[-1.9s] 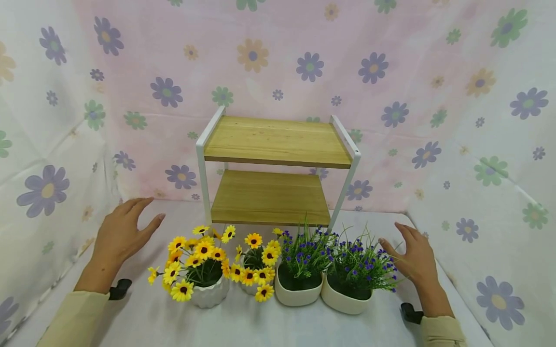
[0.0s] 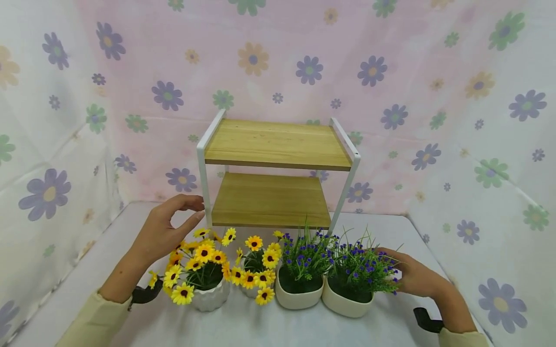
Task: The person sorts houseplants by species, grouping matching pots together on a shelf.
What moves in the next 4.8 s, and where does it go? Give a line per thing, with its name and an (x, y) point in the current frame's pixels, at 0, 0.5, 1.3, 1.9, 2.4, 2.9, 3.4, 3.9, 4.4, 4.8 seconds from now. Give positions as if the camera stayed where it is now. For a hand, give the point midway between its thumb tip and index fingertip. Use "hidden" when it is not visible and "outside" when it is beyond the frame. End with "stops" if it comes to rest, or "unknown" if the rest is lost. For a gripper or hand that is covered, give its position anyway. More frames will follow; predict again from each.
purple flowers in cream oval pot: (354, 282) (354, 282) (353, 281) (356, 271) (373, 255) (387, 236) (394, 225) (393, 197) (381, 154) (338, 122)
right hand: (370, 269) (362, 280) (353, 289) (355, 277) (370, 262) (384, 243) (393, 232) (391, 204) (376, 165) (337, 141)

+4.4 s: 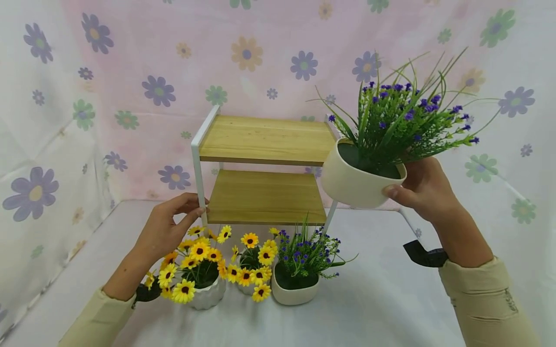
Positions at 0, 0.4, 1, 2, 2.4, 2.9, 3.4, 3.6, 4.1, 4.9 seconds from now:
purple flowers in cream oval pot: (377, 150) (334, 118) (266, 102) (238, 100) stops
right hand: (372, 162) (333, 138) (273, 116) (250, 111) (260, 115) (288, 141) (331, 179) (344, 192) (344, 220) (323, 264)

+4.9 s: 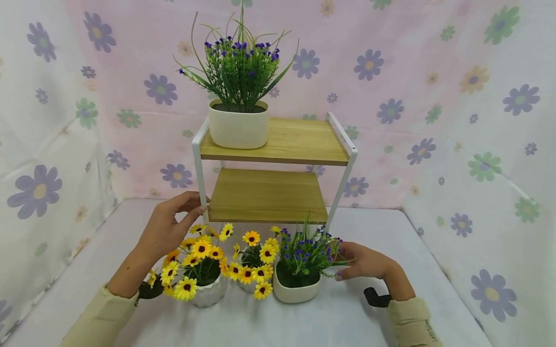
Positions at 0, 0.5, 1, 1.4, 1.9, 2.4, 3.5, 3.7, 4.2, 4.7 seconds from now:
purple flowers in cream oval pot: (298, 268) (298, 268) (299, 267) (302, 264) (311, 255) (317, 243) (326, 179) (328, 153) (324, 110) (320, 104)
right hand: (324, 263) (305, 272) (298, 275) (299, 269) (307, 265) (312, 253) (328, 185) (330, 162) (321, 125) (321, 114)

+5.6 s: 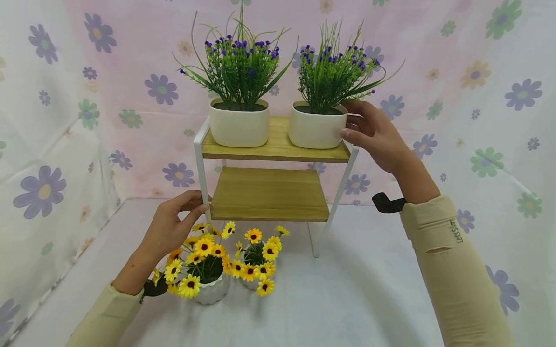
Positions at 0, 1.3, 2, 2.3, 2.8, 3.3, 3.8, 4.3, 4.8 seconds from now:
right hand: (335, 119) (321, 210) (283, 253) (270, 257) (257, 261) (255, 260) (253, 260) (253, 262) (258, 255)

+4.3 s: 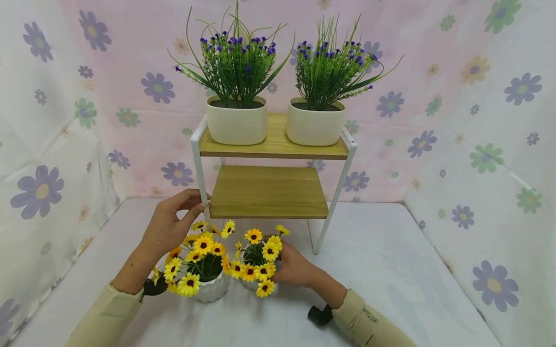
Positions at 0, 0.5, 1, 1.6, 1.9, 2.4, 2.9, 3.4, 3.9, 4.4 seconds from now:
smaller yellow daisy plant in white pot: (255, 259) (261, 254) (276, 241) (289, 213) (290, 202) (294, 187) (297, 186) stops
right hand: (252, 260) (257, 253) (270, 241) (287, 215) (288, 205) (292, 191) (297, 187) (298, 188) (300, 189) (305, 203)

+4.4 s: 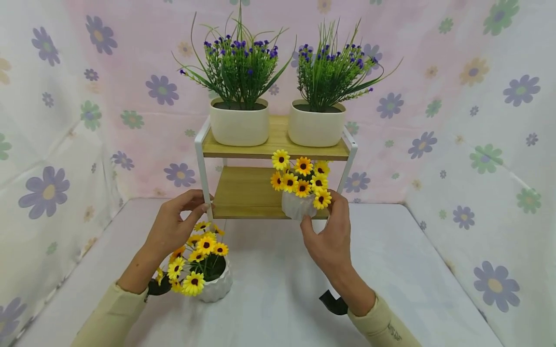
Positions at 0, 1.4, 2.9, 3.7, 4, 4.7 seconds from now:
larger yellow daisy plant in white pot: (207, 264) (207, 264) (217, 255) (244, 206) (245, 198) (244, 187)
right hand: (307, 203) (210, 271) (216, 258) (247, 213) (246, 201) (247, 186)

